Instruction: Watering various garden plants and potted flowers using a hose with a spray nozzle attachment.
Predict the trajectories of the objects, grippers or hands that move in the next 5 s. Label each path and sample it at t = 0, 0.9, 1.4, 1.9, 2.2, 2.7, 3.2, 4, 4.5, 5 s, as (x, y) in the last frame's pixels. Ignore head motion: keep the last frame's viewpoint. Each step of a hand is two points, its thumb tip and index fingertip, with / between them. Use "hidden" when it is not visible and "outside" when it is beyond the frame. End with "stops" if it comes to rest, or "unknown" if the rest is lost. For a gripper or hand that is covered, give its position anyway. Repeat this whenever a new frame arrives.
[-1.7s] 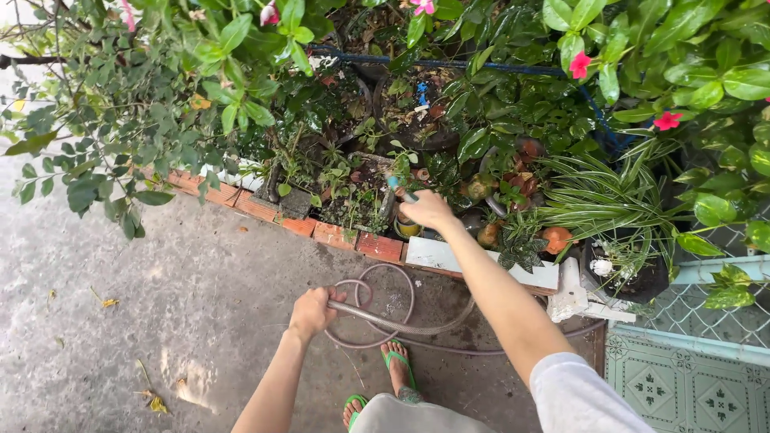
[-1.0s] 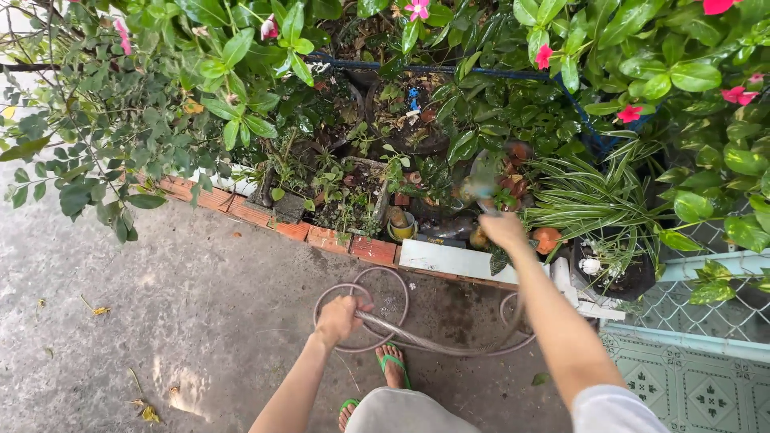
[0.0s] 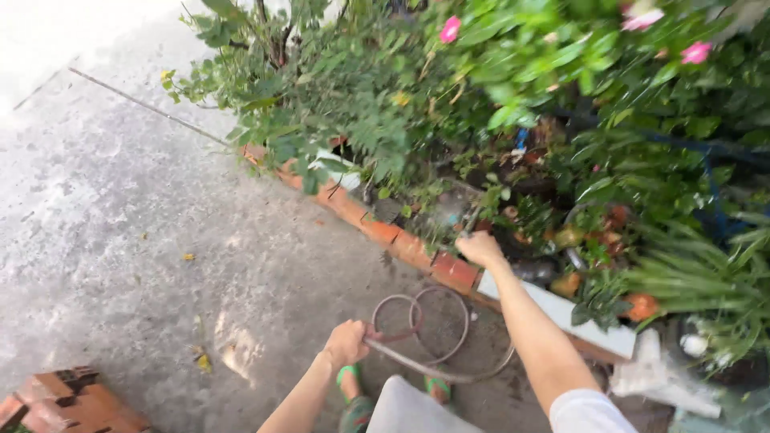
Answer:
teal spray nozzle: (461, 229) (446, 201) (431, 204) (414, 188) (366, 186) (243, 149) (199, 99) (199, 84) (220, 79) (233, 80)
long grey-pink garden hose: (433, 372) (384, 340) (388, 317) (383, 309) (352, 315) (246, 287) (198, 234) (185, 176) (175, 166) (202, 170)
left hand: (366, 338)/(375, 338) (324, 313)/(325, 314) (351, 294)/(336, 298) (346, 295)/(334, 301) (303, 305)/(302, 308) (216, 283)/(194, 294) (161, 250)/(149, 253) (155, 178)/(146, 193) (159, 171)/(144, 178) (194, 192)/(176, 196)
right hand: (459, 239)/(474, 238) (440, 212)/(451, 219) (425, 214)/(431, 216) (405, 193)/(411, 198) (359, 193)/(373, 193) (235, 160)/(260, 154) (198, 111)/(206, 119) (195, 91)/(207, 95) (214, 85)/(224, 92) (225, 83)/(244, 86)

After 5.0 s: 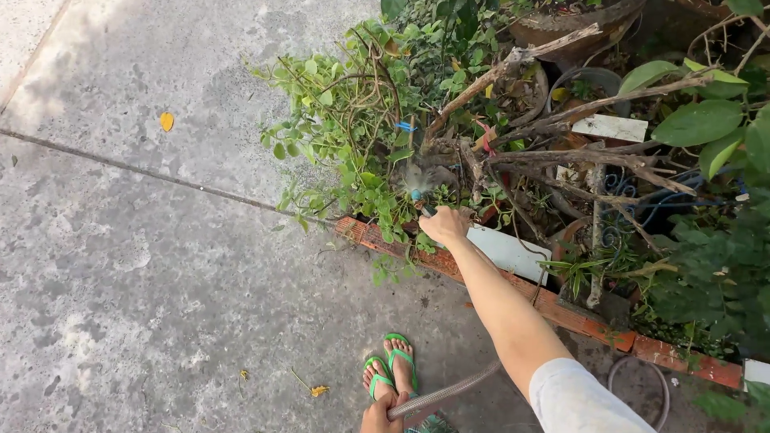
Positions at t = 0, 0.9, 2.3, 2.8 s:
teal spray nozzle: (422, 206) (534, 223) outside outside
long grey-pink garden hose: (451, 390) (493, 413) (591, 337) (578, 321)
left hand: (406, 394)/(387, 413) (426, 395)/(406, 412) (481, 313)/(459, 341) (478, 298)/(452, 325)
right hand: (422, 220)/(437, 210) (528, 238)/(534, 239) (717, 22)/(750, 42) outside/(712, 23)

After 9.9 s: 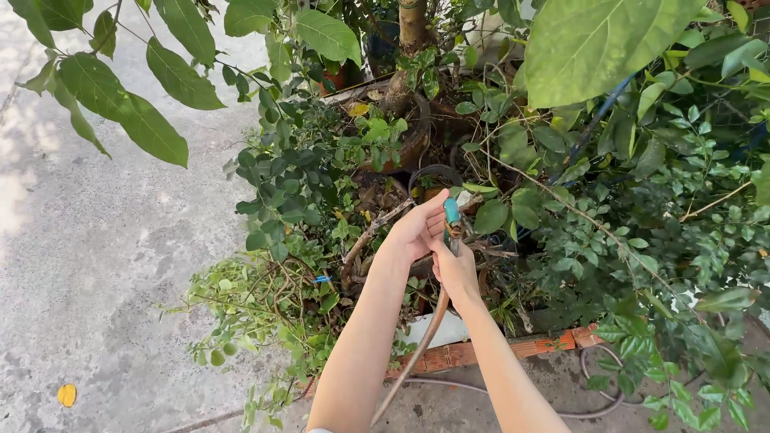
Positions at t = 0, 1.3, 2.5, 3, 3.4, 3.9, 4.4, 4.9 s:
teal spray nozzle: (452, 225) (443, 241) (436, 236) (434, 234) (435, 237) (434, 241) stops
left hand: (450, 188)/(436, 213) (448, 207)/(462, 223) (439, 207)/(445, 222) (441, 200)/(444, 223) (443, 198)/(452, 226) (443, 206)/(449, 227) (441, 213)/(442, 232) (435, 210)/(447, 227)
right hand: (431, 239)/(436, 260) (430, 256)/(429, 263) (421, 250)/(425, 266) (422, 248)/(424, 264) (423, 251)/(424, 268) (421, 254)/(422, 270) stops

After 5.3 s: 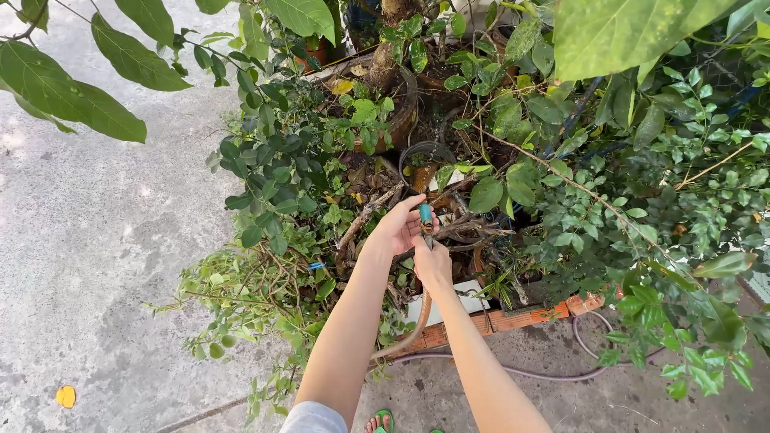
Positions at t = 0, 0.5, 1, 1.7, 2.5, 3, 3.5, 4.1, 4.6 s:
teal spray nozzle: (427, 225) (428, 226) (429, 185) (407, 165) (412, 161) (412, 161) (409, 162) (413, 174) (418, 179)
long grey-pink garden hose: (414, 334) (415, 333) (401, 311) (379, 300) (378, 300) (378, 301) (373, 301) (372, 309) (374, 311)
left hand: (431, 190)/(441, 210) (428, 194)/(427, 213) (394, 160)/(406, 163) (334, 176)/(351, 173) (336, 179)/(354, 175) (335, 176)/(353, 171) (335, 175)/(353, 170) (340, 181)/(358, 177) (347, 188)/(365, 184)
right hand: (417, 239)/(416, 256) (417, 242)/(415, 258) (416, 201)/(416, 216) (395, 179)/(399, 197) (399, 175)/(403, 192) (398, 176)/(399, 193) (397, 176)/(398, 192) (413, 187)/(414, 206) (418, 188)/(408, 203)

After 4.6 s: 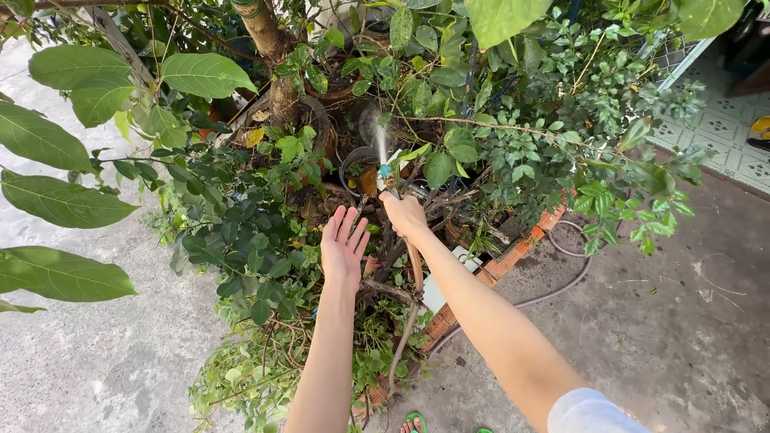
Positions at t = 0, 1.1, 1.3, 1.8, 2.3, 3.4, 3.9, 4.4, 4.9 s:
teal spray nozzle: (389, 182) (569, 223) (681, 242) (621, 284) (635, 288) outside outside outside outside
long grey-pink garden hose: (413, 313) (512, 336) (530, 380) (518, 337) (606, 338) (763, 157) outside outside outside
left hand: (332, 220)/(344, 209) (514, 353)/(510, 339) (447, 417)/(452, 412) (446, 368)/(436, 371) (545, 360)/(529, 367) (709, 200)/(697, 214) (757, 148)/(748, 161) outside outside
right hand: (393, 188)/(391, 206) (550, 231)/(555, 255) (664, 255)/(659, 283) (609, 296)/(622, 315) (644, 302)/(649, 317) outside outside outside outside

